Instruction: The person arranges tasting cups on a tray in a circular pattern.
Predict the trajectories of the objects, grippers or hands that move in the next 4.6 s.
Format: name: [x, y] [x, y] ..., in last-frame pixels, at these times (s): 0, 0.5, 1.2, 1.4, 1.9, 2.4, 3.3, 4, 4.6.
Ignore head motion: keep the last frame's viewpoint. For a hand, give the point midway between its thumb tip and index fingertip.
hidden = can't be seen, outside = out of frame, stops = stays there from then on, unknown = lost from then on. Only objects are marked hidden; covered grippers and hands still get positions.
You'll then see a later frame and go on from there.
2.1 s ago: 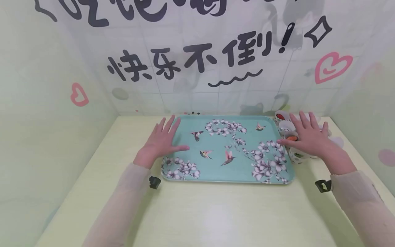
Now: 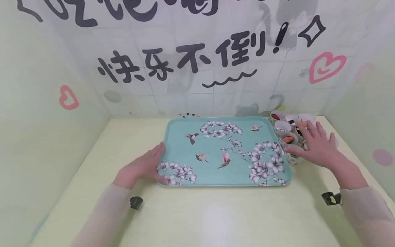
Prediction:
right hand: [285, 135] [289, 133] [307, 130] [315, 130] [330, 131] [330, 137] [324, 144] stops

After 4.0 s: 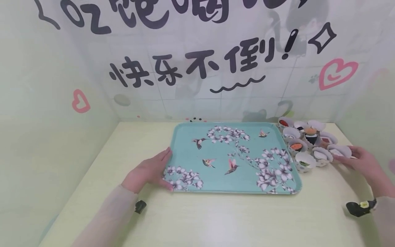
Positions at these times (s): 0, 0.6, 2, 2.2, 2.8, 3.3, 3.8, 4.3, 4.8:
small paper tasting cup with white food: [339, 154] [341, 153] [342, 143] [338, 141] [325, 134] [310, 130] [294, 127] [278, 125] [262, 125]
right hand: [335, 152] [338, 152] [337, 141] [334, 138] [322, 131] [305, 127] [290, 123] [273, 122] [256, 122]

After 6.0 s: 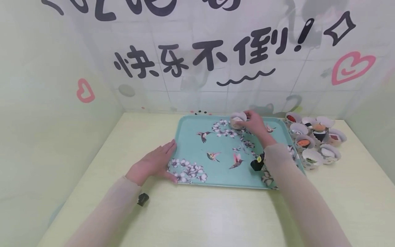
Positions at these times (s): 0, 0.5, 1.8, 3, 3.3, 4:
right hand: [234, 118] [232, 120] [241, 117] [249, 116] [251, 117] [259, 127]

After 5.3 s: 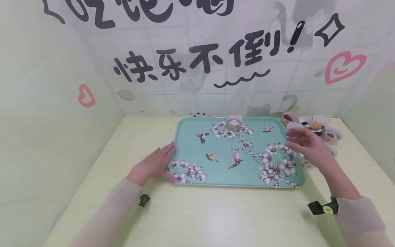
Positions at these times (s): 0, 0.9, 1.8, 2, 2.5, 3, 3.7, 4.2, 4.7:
right hand: [281, 137] [308, 136] [326, 140] [326, 143] [327, 146] [325, 147] [320, 146] stops

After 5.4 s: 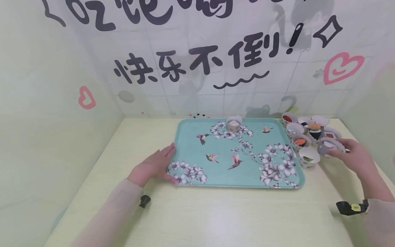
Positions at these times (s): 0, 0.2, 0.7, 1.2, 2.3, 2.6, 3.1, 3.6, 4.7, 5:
bluish paper tasting cup with white food: [331, 148] [333, 146] [329, 142] [318, 138] [288, 134] [281, 133] [270, 131] [261, 130] [249, 130] [248, 130]
right hand: [326, 145] [328, 144] [324, 139] [311, 136] [281, 131] [274, 130] [263, 129] [255, 127] [244, 127] [243, 128]

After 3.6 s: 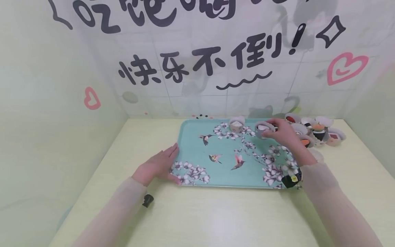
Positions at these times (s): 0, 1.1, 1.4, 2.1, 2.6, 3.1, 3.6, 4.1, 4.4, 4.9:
bluish paper tasting cup with white food: [264, 130] [252, 131] stops
right hand: [258, 127] [247, 128] [245, 128] [245, 128] [248, 125] [253, 123] [263, 126] [278, 130] [290, 132] [302, 138]

